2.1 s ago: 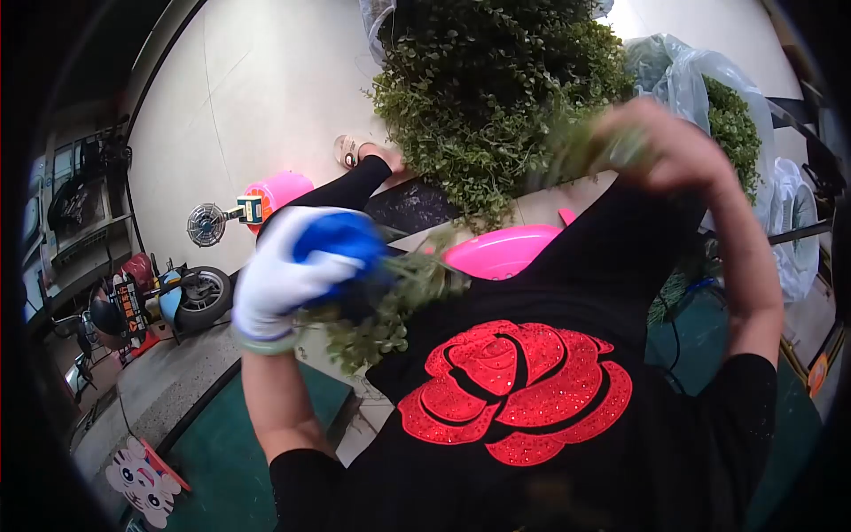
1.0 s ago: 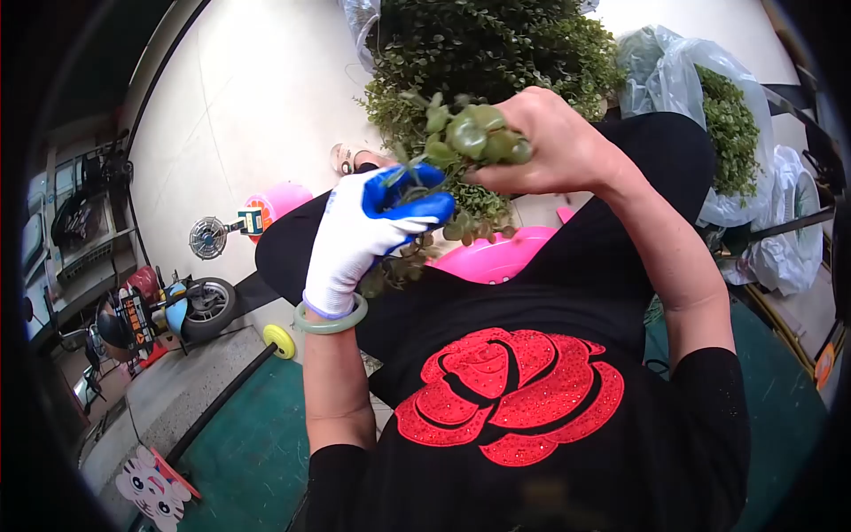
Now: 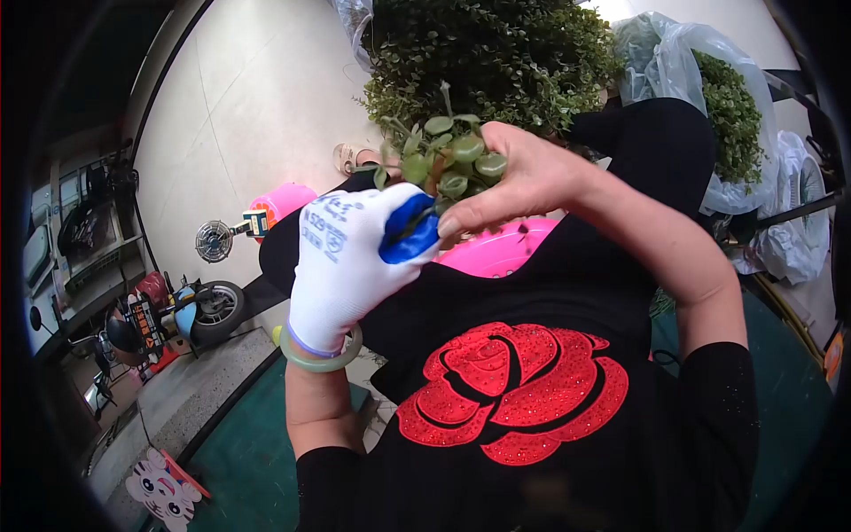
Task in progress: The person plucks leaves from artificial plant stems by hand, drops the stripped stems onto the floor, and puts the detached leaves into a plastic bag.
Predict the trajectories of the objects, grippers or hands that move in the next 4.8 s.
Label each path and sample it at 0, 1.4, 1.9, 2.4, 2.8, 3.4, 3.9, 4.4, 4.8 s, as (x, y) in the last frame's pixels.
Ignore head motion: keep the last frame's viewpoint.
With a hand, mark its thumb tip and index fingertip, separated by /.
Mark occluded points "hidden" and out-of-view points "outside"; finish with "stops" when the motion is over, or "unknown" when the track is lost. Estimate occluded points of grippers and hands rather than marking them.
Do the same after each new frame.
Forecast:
artificial plant sprig: (432, 199) (393, 275) (350, 163) (451, 208) (364, 138) hidden hidden hidden hidden
handful of plucked green leaves: (459, 153) (606, 92) (433, 238) (522, 155) (537, 111) (428, 300) (483, 56) (508, 98) (462, 101)
artificial plant sprig: hidden hidden hidden hidden hidden (378, 112) (416, 149) (489, 172) (496, 185)
left hand: (426, 240)/(412, 208) (384, 296)/(375, 270) (278, 145)/(321, 115) (431, 234)/(415, 214) (327, 122)/(376, 123) (329, 106)/(340, 109) (328, 155)/(346, 131) (298, 167)/(308, 157) (411, 194)/(407, 135)
right hand: (470, 234)/(445, 198) (617, 126)/(601, 104) (453, 278)/(451, 245) (510, 191)/(513, 155) (514, 140)/(492, 124) (449, 280)/(447, 272) (476, 121)/(467, 80) (520, 172)/(510, 150) (476, 177)/(477, 163)

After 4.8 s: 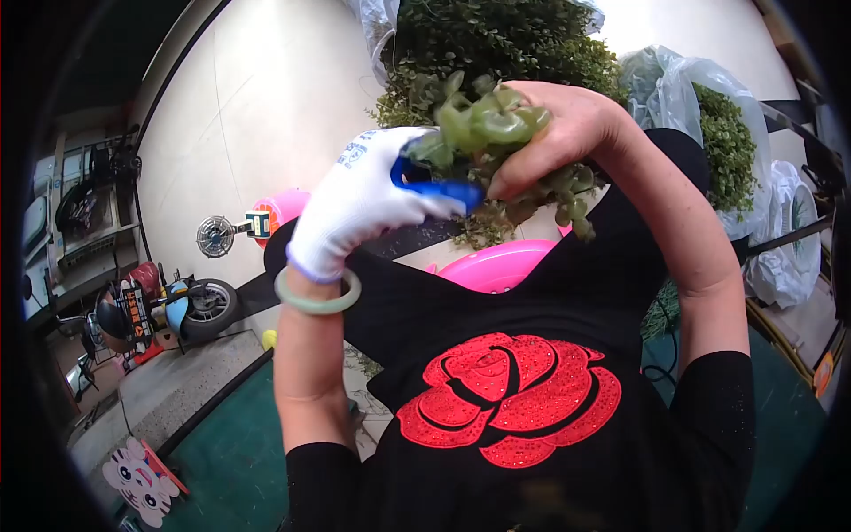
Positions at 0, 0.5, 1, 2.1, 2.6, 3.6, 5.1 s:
handful of plucked green leaves: (489, 122) (487, 135) (475, 155) (475, 154) (550, 140) (493, 152) (594, 141)
artificial plant sprig: (512, 199) (453, 229) (430, 210) (434, 247) (397, 191) (393, 202) (240, 378)
left hand: (433, 202)/(433, 148) (440, 215)/(434, 209) (429, 187)/(415, 194) (414, 226)/(426, 218) (324, 177)/(366, 171) (321, 189)/(364, 179) (220, 397)/(220, 381)
right hand: (497, 190)/(496, 178) (496, 195)/(453, 142) (469, 198)/(476, 182) (468, 225)/(450, 180) (542, 167)/(508, 129) (465, 203)/(453, 179) (565, 149)/(559, 125)

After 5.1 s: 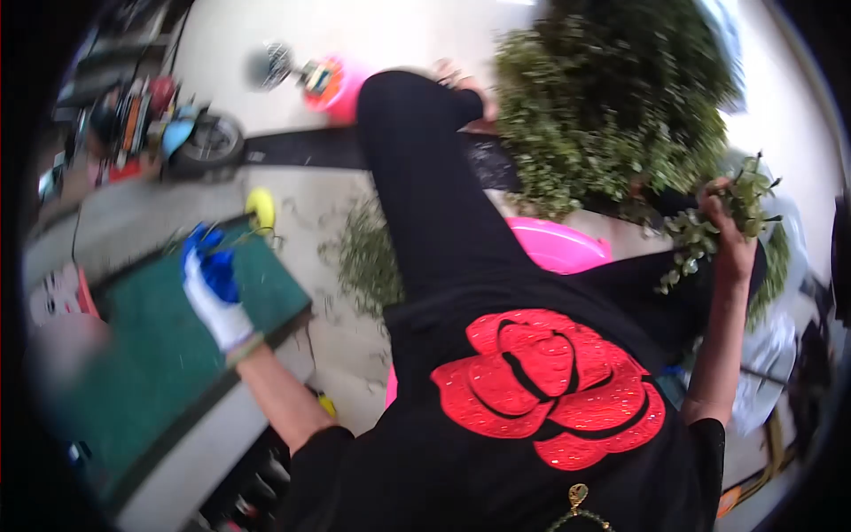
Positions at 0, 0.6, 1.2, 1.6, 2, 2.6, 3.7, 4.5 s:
handful of plucked green leaves: (731, 213) (762, 220) (815, 324) (800, 280) hidden hidden hidden hidden
artificial plant sprig: hidden hidden hidden hidden hidden hidden (712, 78) (723, 150)
left hand: (192, 252)/(200, 231) (293, 284)/(298, 284) (328, 244)/(339, 241) (536, 103)/(533, 108) (559, 91)/(548, 94) (295, 206)/(290, 206) (581, 79)/(591, 87) (691, 158)/(691, 152)
right hand: (708, 201)/(714, 180) (756, 206)/(768, 173) (812, 319)/(815, 307) (792, 278)/(818, 278) (760, 232)/(776, 233) (788, 252)/(791, 252) (748, 102)/(727, 82) (762, 170)/(742, 153)

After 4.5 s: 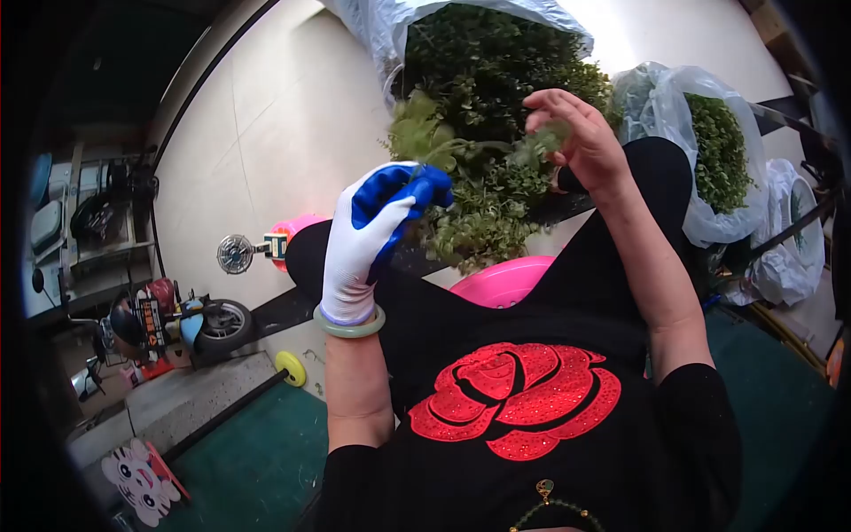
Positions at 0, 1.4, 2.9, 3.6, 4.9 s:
artificial plant sprig: (452, 146) (480, 228) (391, 300) (441, 205) (418, 155)
handful of plucked green leaves: hidden hidden (654, 140) (572, 176) (482, 224)
left hand: (415, 185)/(434, 172) (371, 219)/(381, 172) (348, 243)/(371, 238) (378, 188)/(403, 182) (390, 170)/(407, 155)
right hand: (550, 98)/(530, 104) (458, 230)/(462, 241) (625, 116)/(616, 139) (542, 182)/(563, 178) (470, 225)/(476, 218)

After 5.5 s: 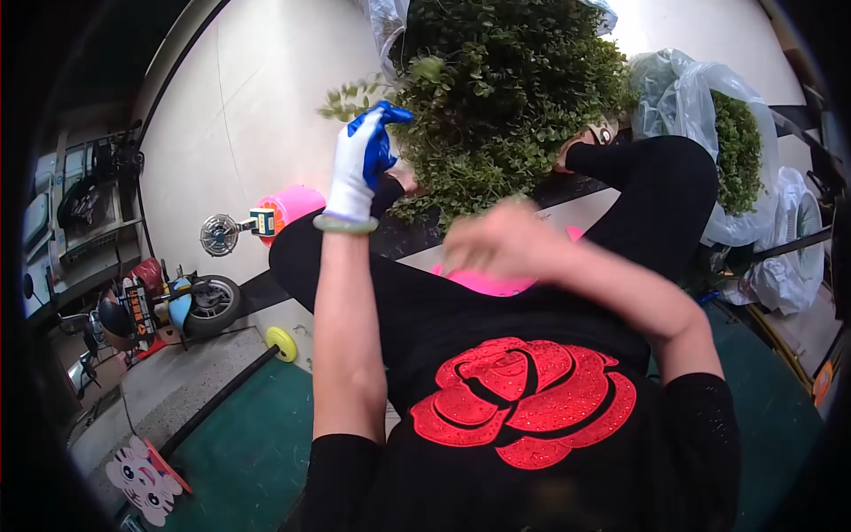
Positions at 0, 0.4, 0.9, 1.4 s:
handful of plucked green leaves: (472, 253) (574, 155) (547, 198) (524, 229)
artificial plant sprig: (356, 101) (493, 239) (498, 248) (438, 214)
left hand: (376, 112)/(399, 118) (406, 193)/(427, 190) (354, 169)/(371, 164) (393, 235)/(423, 213)
right hand: (467, 273)/(468, 265) (554, 204)/(517, 150) (517, 230)/(507, 213) (508, 240)/(501, 222)

